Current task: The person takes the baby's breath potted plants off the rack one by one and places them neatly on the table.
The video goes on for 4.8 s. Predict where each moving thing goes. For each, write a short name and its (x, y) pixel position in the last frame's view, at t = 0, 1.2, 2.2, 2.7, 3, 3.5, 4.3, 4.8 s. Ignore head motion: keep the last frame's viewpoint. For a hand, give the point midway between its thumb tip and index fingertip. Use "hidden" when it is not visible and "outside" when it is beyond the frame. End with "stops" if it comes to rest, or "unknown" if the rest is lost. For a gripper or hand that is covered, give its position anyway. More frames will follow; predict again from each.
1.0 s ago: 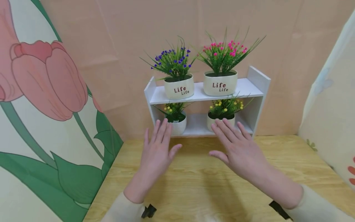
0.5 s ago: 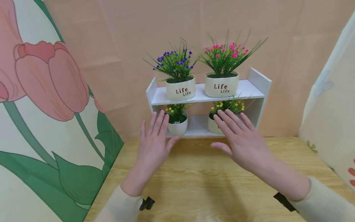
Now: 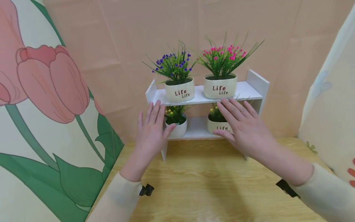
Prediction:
pink flower plant in white pot: (220, 76) (220, 76) (221, 77) (220, 77) (221, 76) (222, 75) (231, 76) (233, 89)
left hand: (176, 114) (176, 106) (177, 107) (177, 111) (177, 111) (177, 110) stops
right hand: (223, 118) (237, 79) (231, 79) (231, 78) (231, 79) (228, 80) (239, 84) (242, 97)

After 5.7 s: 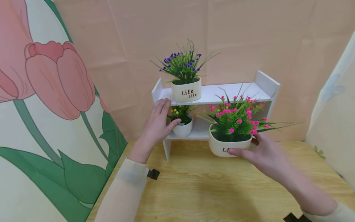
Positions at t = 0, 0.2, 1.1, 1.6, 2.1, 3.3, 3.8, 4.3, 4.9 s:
pink flower plant in white pot: (232, 131) (228, 141) (220, 165) (240, 171) (258, 176) (256, 183) stops
right hand: (237, 135) (232, 146) (226, 167) (246, 175) (265, 182) (265, 188) (265, 190) (275, 186) (297, 176)

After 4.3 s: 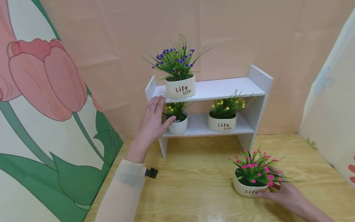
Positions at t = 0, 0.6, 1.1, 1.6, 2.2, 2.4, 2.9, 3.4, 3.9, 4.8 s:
right hand: (270, 179) (290, 168) (284, 146) (250, 114) (221, 87) (216, 81) (202, 78) (194, 77) (190, 78) (186, 81)

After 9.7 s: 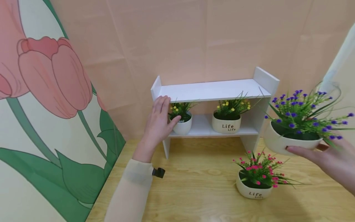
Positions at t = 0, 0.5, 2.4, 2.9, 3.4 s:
purple flower plant in white pot: (296, 127) (307, 135) hidden (315, 176) (312, 180)
right hand: (301, 128) (315, 135) unknown

